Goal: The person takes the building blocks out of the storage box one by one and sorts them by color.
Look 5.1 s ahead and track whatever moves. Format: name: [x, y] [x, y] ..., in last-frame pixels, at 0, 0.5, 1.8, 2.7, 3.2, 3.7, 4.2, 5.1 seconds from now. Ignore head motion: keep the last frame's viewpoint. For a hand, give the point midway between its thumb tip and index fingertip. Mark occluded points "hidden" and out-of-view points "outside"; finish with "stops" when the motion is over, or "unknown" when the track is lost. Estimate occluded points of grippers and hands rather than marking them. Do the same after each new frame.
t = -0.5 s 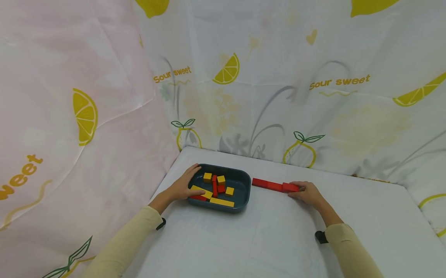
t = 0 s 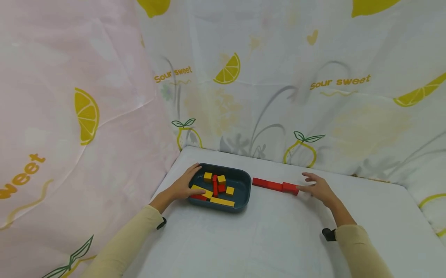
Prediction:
right hand: [295, 181] [277, 174] [216, 185] [208, 190] [209, 191] [211, 184] [212, 178] [212, 179]

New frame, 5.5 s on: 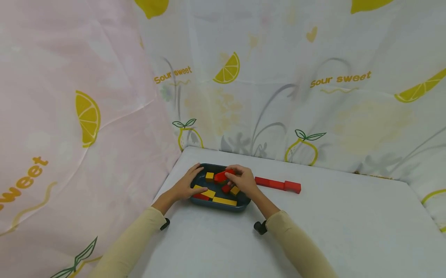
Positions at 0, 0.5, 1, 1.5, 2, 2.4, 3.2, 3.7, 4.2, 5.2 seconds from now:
red rectangular block: [224, 176] [253, 172] [296, 178] [312, 185] [312, 191] stops
right hand: [222, 172] [252, 169] [293, 176] [311, 182] [309, 189] [309, 194] stops

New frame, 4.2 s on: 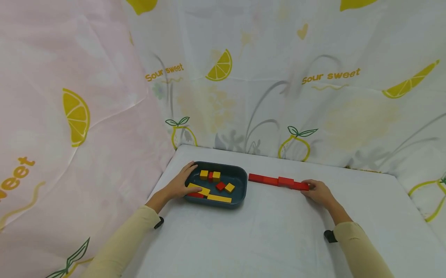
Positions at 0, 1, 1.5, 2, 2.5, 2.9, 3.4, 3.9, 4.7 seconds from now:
right hand: [299, 189] [299, 189] [287, 173] [222, 184] [198, 194] [194, 197] [193, 196] [194, 195] [196, 189]

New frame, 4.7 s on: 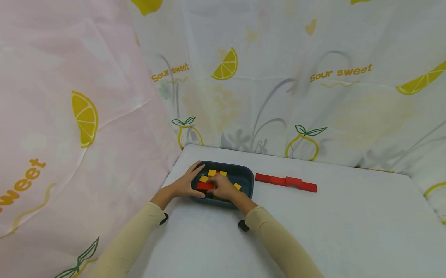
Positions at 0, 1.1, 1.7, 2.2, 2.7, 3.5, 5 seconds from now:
red rectangular block: [205, 186] [239, 170] [268, 171] [309, 175] [327, 184] [331, 190] [327, 189]
right hand: [202, 189] [237, 173] [267, 173] [307, 177] [327, 188] [331, 194] [326, 193]

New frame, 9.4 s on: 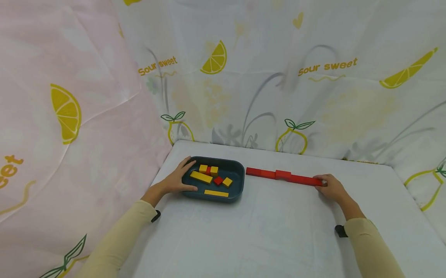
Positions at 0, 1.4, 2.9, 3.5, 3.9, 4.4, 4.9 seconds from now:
right hand: [313, 184] [312, 184] [287, 164] [240, 168] [221, 169] [210, 175] [210, 178]

